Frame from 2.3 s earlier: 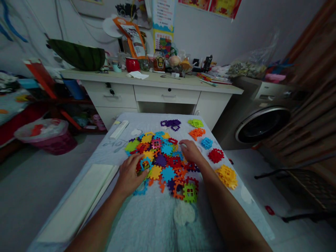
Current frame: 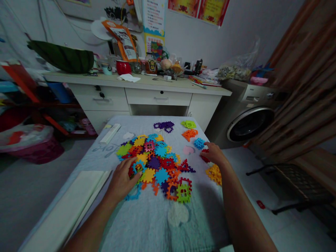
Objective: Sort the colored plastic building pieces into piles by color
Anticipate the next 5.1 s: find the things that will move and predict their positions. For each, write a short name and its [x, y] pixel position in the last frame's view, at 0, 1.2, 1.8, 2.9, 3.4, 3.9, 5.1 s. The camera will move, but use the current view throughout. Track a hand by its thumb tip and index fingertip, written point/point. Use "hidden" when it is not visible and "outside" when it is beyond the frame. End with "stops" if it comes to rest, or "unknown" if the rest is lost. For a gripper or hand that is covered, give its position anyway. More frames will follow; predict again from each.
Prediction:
red triangle piece: [184, 165] [209, 150] [207, 154] hidden hidden hidden hidden
small light blue piece: [171, 157] [171, 157] [175, 157] [203, 138] [200, 141] [199, 142] hidden
light blue gear piece: [161, 151] [161, 151] [161, 151] [161, 151] [161, 151] [161, 151] [191, 140]
right hand: [202, 153]/[203, 145] [208, 154]/[207, 149] [179, 159]/[175, 153] [202, 142]/[203, 136] [202, 143]/[203, 139] [176, 152]/[175, 147] [192, 143]/[194, 138]

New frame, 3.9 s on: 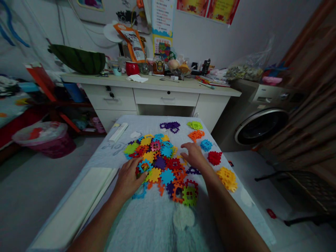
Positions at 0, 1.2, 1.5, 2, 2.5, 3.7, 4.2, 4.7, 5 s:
light blue gear piece: [166, 152] [198, 141] [206, 144] [206, 144] [206, 144] [206, 144] [206, 144] hidden hidden
left hand: [145, 171]/[143, 159] [146, 172]/[144, 159] [146, 171]/[144, 160] [145, 171]/[143, 159] [144, 171]/[143, 159] [136, 164]/[138, 157] [137, 164]/[138, 157] stops
right hand: [182, 153]/[181, 148] [199, 144]/[200, 139] [209, 144]/[213, 142] [188, 148]/[187, 144] [198, 159]/[196, 157] [192, 161]/[190, 157] [196, 150]/[193, 148] unknown

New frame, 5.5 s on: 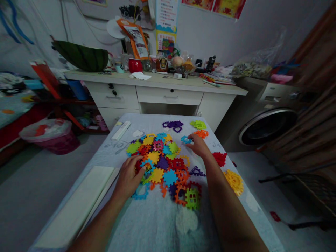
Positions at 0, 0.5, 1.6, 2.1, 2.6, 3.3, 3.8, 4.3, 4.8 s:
light blue openwork piece: [186, 140] [209, 144] stops
stack of yellow pieces: [234, 182] [234, 182] [234, 182] [234, 182] [225, 182] [229, 187] [234, 186] stops
purple triangle piece: [197, 172] [197, 172] [197, 172] [197, 172] [197, 172] [197, 172] [195, 172] [189, 146] [176, 128]
right hand: [187, 145]/[187, 140] [211, 148]/[211, 143] [215, 164]/[215, 157] [216, 163]/[218, 152] [220, 177]/[231, 161] [223, 180]/[229, 158] [199, 174]/[194, 167] [189, 150]/[190, 145] [176, 134]/[178, 126]

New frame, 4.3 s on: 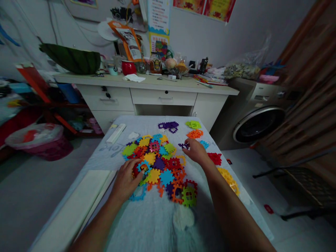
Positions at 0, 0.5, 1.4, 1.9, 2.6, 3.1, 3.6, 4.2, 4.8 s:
purple triangle piece: [184, 146] [171, 129] stops
light blue square window piece: hidden [157, 136] [157, 136] [159, 141] [172, 134] [203, 141] [202, 145] stops
right hand: [184, 150]/[185, 145] [172, 134]/[173, 127] [165, 144]/[161, 139] [161, 147]/[158, 141] [178, 134]/[177, 134] [208, 139]/[205, 138] [206, 138]/[204, 135] [166, 140]/[163, 139] [163, 134]/[161, 131]

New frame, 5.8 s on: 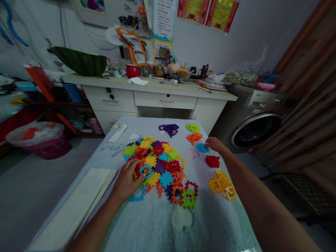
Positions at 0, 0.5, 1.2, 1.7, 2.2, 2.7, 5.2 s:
right hand: [205, 146]/[205, 144] [199, 152]/[199, 144] [198, 150]/[199, 142] [199, 151]/[199, 144] [202, 138]/[199, 133] unknown

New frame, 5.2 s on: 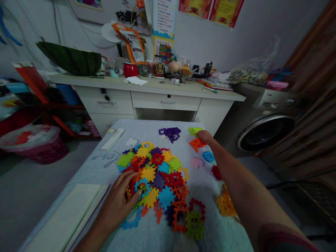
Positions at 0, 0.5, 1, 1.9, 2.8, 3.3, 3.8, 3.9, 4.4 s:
lime green toothed piece: [175, 164] [175, 164] [175, 164] [174, 164] [194, 131] stops

